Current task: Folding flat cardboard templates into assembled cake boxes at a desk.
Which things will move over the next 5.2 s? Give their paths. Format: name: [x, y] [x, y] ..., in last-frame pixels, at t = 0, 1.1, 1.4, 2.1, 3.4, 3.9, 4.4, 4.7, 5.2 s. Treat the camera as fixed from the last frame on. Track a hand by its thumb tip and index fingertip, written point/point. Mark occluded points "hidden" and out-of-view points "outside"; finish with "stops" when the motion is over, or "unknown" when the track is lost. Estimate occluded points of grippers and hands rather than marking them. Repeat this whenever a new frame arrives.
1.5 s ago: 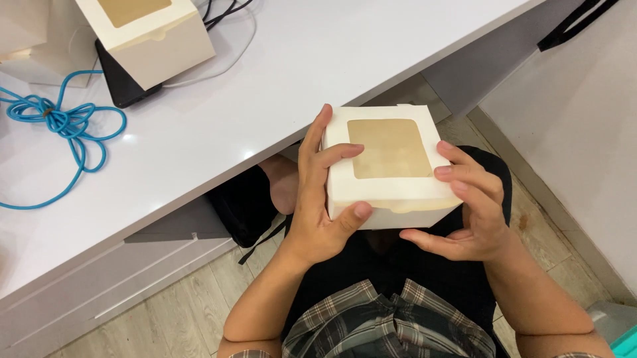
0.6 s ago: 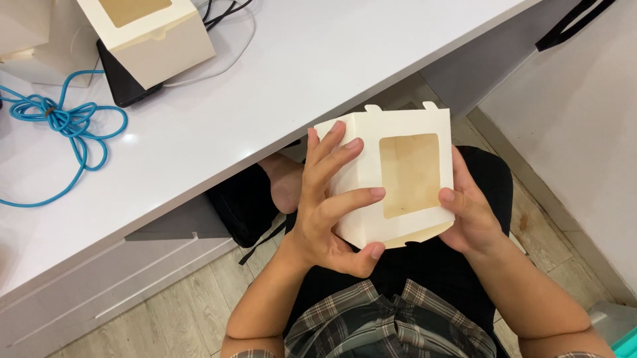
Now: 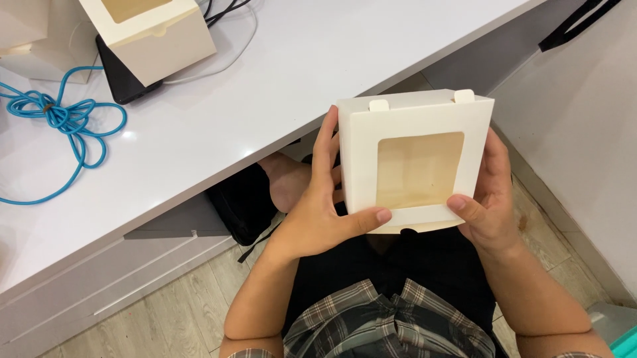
assembled white cake box with window: [414, 164] [409, 169] [406, 170] [367, 187] [187, 12] [219, 9] [249, 6] [267, 4] [222, 2]
flat white cardboard box template: hidden hidden hidden outside outside outside outside outside [117, 121]
left hand: [384, 212]/[330, 112] [383, 217]/[322, 115] [383, 216]/[319, 115] [355, 230]/[284, 129] outside outside outside outside [56, 306]/[27, 280]
right hand: [455, 199]/[474, 123] [451, 198]/[465, 123] [447, 198]/[463, 124] [424, 202]/[433, 123] outside unknown

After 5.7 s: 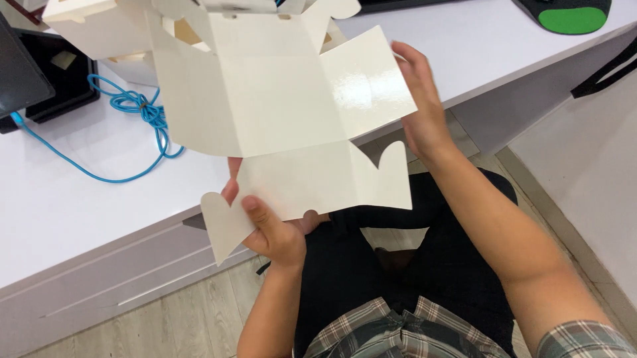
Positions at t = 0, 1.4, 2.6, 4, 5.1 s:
flat white cardboard box template: [281, 99] [440, 148] [480, 158] [323, 153] [332, 180]
left hand: [249, 198]/[230, 180] [353, 209]/[361, 168] [300, 144]/[271, 116] [314, 215]/[274, 201] [334, 220]/[327, 230]
right hand: [412, 76]/[389, 56] [565, 166]/[566, 128] [630, 181]/[623, 144] [442, 230]/[435, 167] [438, 169]/[437, 146]

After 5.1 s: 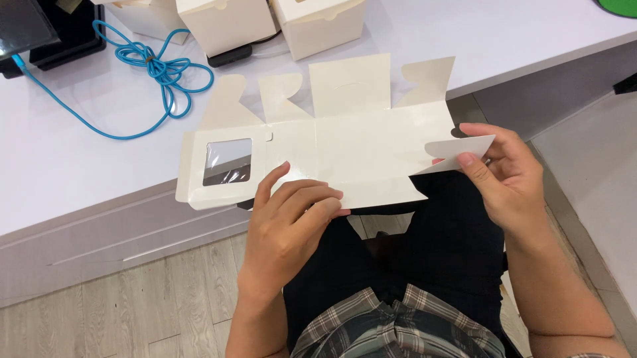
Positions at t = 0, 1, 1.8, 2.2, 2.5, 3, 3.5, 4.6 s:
flat white cardboard box template: [343, 157] [349, 157] [388, 159] [387, 160] [388, 156] [392, 163] [386, 158] [381, 158]
left hand: [343, 199]/[334, 209] [342, 206]/[363, 211] [377, 198]/[392, 214] [385, 196]/[394, 212] [379, 194]/[391, 209] [401, 214]/[409, 216] [389, 210]/[399, 210] [397, 213]/[398, 214]
right hand: [462, 156]/[464, 130] [450, 196]/[441, 193] [473, 213]/[481, 193] [454, 214]/[441, 208] [451, 209]/[439, 205] [466, 219]/[455, 222] [445, 218]/[431, 210] [426, 223]/[412, 212]

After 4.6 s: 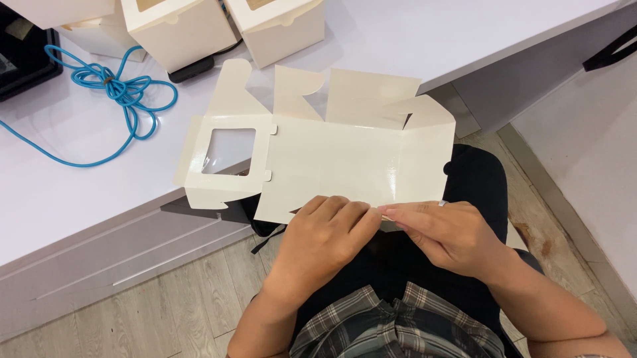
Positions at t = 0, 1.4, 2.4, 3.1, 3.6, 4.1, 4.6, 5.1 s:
flat white cardboard box template: [350, 162] [361, 186] [359, 203] [367, 219] [368, 218] [371, 224] [373, 221] [375, 227]
left hand: [372, 217]/[372, 217] [378, 234]/[393, 248] [356, 183]/[361, 182] [356, 199]/[379, 203] [359, 204]/[379, 203] [356, 203]/[373, 200] [355, 203]/[381, 206] [356, 201]/[379, 199]
right hand: [401, 224]/[385, 214] [440, 169]/[460, 113] [449, 207]/[439, 200] [452, 211]/[440, 205] [439, 217]/[432, 211] [454, 218]/[442, 209] [458, 217]/[448, 208] [418, 213]/[413, 211]

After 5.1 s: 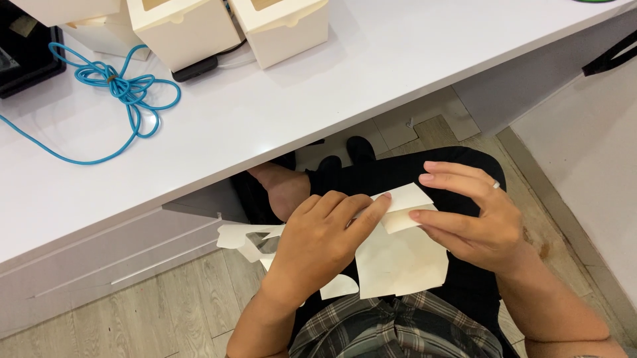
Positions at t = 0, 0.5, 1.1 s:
right hand: [419, 213]/[414, 212] [435, 206]/[431, 201] [409, 210]/[403, 210]

